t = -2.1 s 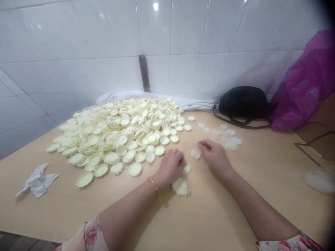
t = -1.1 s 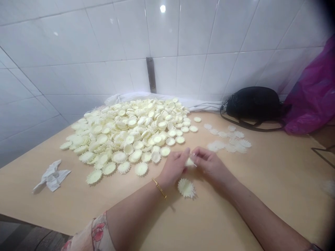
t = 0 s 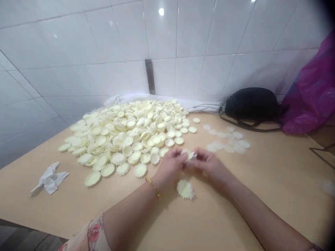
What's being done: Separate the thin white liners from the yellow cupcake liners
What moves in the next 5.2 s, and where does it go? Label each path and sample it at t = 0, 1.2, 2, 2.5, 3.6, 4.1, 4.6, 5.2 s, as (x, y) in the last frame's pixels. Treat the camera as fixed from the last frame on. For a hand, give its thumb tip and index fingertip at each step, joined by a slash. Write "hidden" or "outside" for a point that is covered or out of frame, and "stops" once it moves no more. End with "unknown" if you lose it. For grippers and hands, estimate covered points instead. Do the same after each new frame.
small stack of fluted liners: (189, 155) (185, 159) (193, 155) (187, 157) (193, 160) (191, 162) stops
left hand: (190, 155)/(184, 156) (185, 152)/(181, 162) (196, 161)/(191, 159) (190, 159)/(185, 161) (195, 159)/(190, 159) (194, 158)/(189, 159) (188, 159)/(191, 161) (189, 158)/(189, 157)
right hand: (190, 159)/(191, 160) (202, 148)/(195, 150) (191, 158)/(192, 157) (205, 143)/(207, 147) (193, 151)/(195, 162) (191, 157)/(196, 162) (194, 152)/(196, 162) (193, 156)/(195, 163)

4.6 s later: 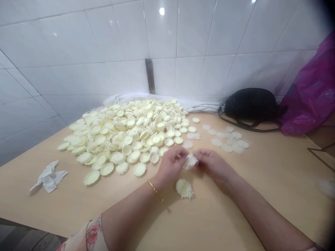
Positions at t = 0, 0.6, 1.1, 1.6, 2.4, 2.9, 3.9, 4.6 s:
left hand: (188, 159)/(190, 160) (188, 157)/(188, 156) (186, 157)/(185, 161) (180, 151)/(178, 154) (178, 154)/(178, 156) (181, 151)/(182, 153) (177, 149)/(178, 155) (190, 164)/(193, 169)
right hand: (193, 152)/(195, 162) (192, 156)/(194, 162) (195, 150)/(198, 157) (211, 148)/(208, 151) (196, 164)/(190, 166) (184, 155)/(182, 143) (192, 127)/(189, 130) (183, 139)/(182, 142)

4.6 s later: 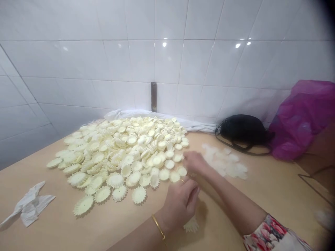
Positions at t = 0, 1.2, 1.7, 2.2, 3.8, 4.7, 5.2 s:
stack of yellow cupcake liners with white liners: (191, 224) (191, 224) (191, 224) (191, 224) (194, 216) (203, 175) (195, 184)
clear plastic cup: (326, 220) hidden hidden hidden (159, 192) (141, 199) (141, 199)
left hand: (195, 191)/(198, 197) (189, 184)/(189, 187) (194, 186)/(192, 189) (166, 153)/(173, 159) (161, 179)/(157, 178) unknown

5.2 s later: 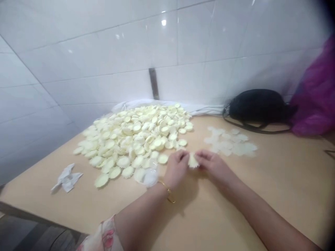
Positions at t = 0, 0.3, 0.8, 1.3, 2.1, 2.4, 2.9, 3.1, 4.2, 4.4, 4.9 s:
thin white liner: hidden hidden (201, 154) (214, 160) hidden hidden hidden hidden hidden hidden hidden
thin white liner: hidden hidden hidden hidden hidden hidden (196, 153) (205, 148) hidden hidden hidden
left hand: (189, 156)/(190, 162) (190, 153)/(189, 163) (194, 160)/(190, 162) (196, 164)/(194, 167) (194, 154)/(193, 166) (189, 150)/(191, 166) (196, 157)/(193, 164) (195, 158)/(192, 165) (192, 153)/(192, 169) (193, 153)/(194, 168) (197, 159)/(193, 163)
right hand: (191, 156)/(194, 160) (191, 155)/(194, 165) (199, 149)/(201, 155) (217, 150)/(215, 152) (192, 158)/(192, 160) (191, 159)/(194, 162) (195, 153)/(200, 161) (204, 149)/(209, 157) (194, 156)/(197, 164) (196, 154)/(198, 163) (205, 151)/(212, 158)

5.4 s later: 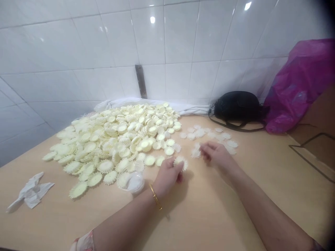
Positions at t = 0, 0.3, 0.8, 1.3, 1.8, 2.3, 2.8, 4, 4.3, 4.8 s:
stack of yellow cupcake liners with white liners: (181, 164) (180, 164) (181, 166) (186, 162) (184, 164) (188, 169) (183, 172) (181, 167) (181, 166) (183, 168)
left hand: (186, 162)/(181, 172) (187, 161)/(184, 171) (179, 152)/(183, 171) (188, 160)/(185, 167) (185, 162)/(184, 168) (186, 163)/(185, 172) (184, 157)/(185, 169) (184, 161)/(180, 170) stops
right hand: (199, 144)/(202, 153) (183, 159)/(181, 163) (179, 165)/(182, 166) (185, 153)/(189, 166) (192, 150)/(195, 157) (196, 152)/(196, 154) (183, 165)/(181, 165) (180, 133)/(179, 139) unknown

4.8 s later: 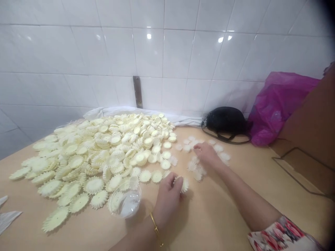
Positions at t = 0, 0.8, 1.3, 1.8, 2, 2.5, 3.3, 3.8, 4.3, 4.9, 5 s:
thin white liner: hidden hidden hidden hidden hidden hidden hidden hidden hidden (186, 171) (194, 167)
left hand: (184, 177)/(182, 186) (180, 169)/(183, 185) (186, 177)/(183, 188) (182, 172)/(182, 183) (184, 173)/(184, 183) (186, 174)/(183, 185) (183, 173)/(181, 184) (182, 172)/(179, 184) (183, 176)/(179, 186) (183, 171)/(182, 185) (183, 171)/(180, 185)
right hand: (196, 150)/(192, 150) (182, 174)/(179, 172) (196, 164)/(193, 164) (184, 171)/(179, 172) (181, 177)/(177, 177) (192, 167)/(190, 170) (183, 175)/(182, 179) (202, 161)/(199, 166) (197, 161)/(192, 165) (189, 165)/(193, 177) (195, 164)/(197, 173)

